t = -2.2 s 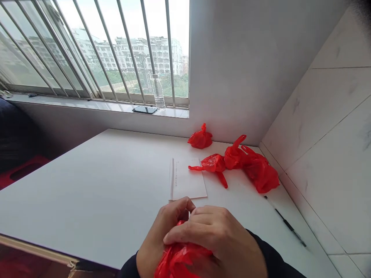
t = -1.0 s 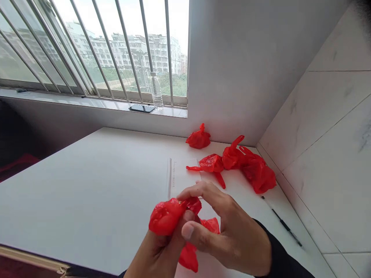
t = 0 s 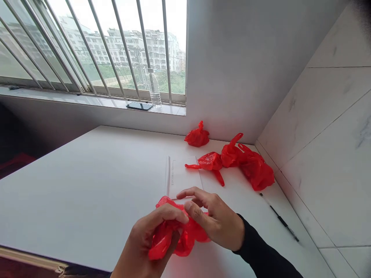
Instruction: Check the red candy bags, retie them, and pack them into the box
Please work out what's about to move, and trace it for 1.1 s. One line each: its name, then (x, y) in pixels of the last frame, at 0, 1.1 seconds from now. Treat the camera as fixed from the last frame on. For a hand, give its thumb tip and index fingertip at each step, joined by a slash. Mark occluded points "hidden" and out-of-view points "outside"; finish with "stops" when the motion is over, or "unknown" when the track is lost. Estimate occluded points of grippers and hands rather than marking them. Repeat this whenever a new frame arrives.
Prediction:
red plastic candy bag: (177, 230) (190, 218)
left hand: (181, 224)/(186, 224) (147, 230)/(156, 208)
right hand: (188, 207)/(178, 200) (217, 185)/(216, 191)

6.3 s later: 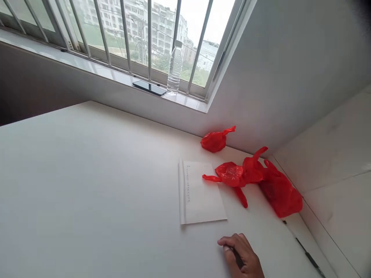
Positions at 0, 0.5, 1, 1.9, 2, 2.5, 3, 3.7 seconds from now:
red plastic candy bag: (230, 175) (230, 175) (244, 199) (225, 252) (228, 251) (225, 262) (229, 258) (241, 268)
right hand: (227, 245)/(219, 247) (238, 189)/(245, 177) (265, 196)/(260, 193) (248, 245)/(245, 247) (258, 239)/(255, 241) (249, 254)/(246, 253) (268, 249)/(260, 248) (292, 258)/(285, 252)

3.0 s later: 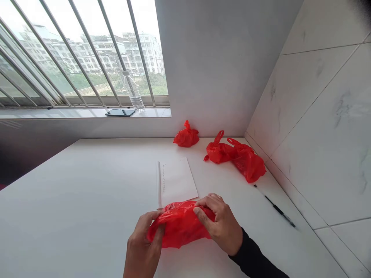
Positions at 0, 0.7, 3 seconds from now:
red plastic candy bag: (181, 224) (178, 225) (176, 233)
left hand: (163, 220)/(164, 212) (145, 217)/(145, 206) (133, 229)/(135, 220)
right hand: (198, 208)/(196, 210) (209, 208)/(208, 206) (190, 237)/(181, 221)

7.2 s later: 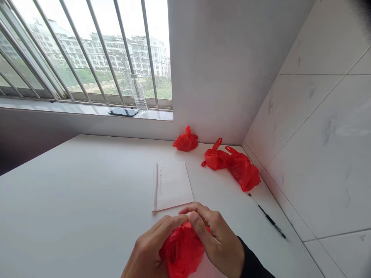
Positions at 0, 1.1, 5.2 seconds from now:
red plastic candy bag: (183, 250) (180, 234) hidden
right hand: (190, 214)/(179, 217) (205, 210)/(202, 219) unknown

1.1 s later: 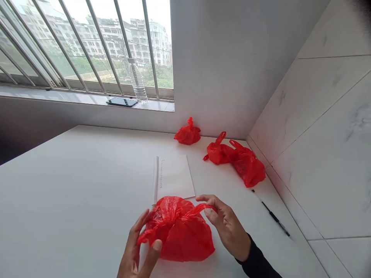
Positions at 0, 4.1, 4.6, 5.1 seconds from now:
red plastic candy bag: (219, 153) (219, 153) (214, 150) (213, 159)

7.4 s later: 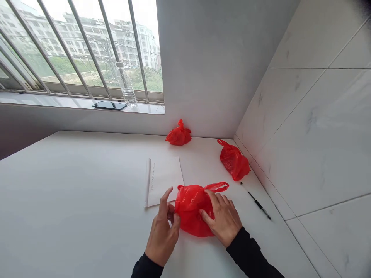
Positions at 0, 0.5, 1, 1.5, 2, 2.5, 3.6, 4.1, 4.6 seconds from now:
red plastic candy bag: (194, 210) (186, 220) (183, 221) (184, 231) (187, 224) (181, 228) (182, 240) (183, 251) (172, 262)
left hand: (177, 211)/(173, 189) (171, 207)/(175, 206) (159, 222)/(164, 212) (173, 221)/(173, 221) (171, 215)/(173, 217) (167, 215)/(169, 217) unknown
right hand: (205, 207)/(204, 194) (207, 210)/(198, 205) (202, 205)/(201, 208) (193, 215)/(192, 218) (202, 206)/(202, 211) (196, 210)/(196, 212) (203, 211)/(207, 227) (221, 215)/(218, 222) (198, 252)/(211, 252)

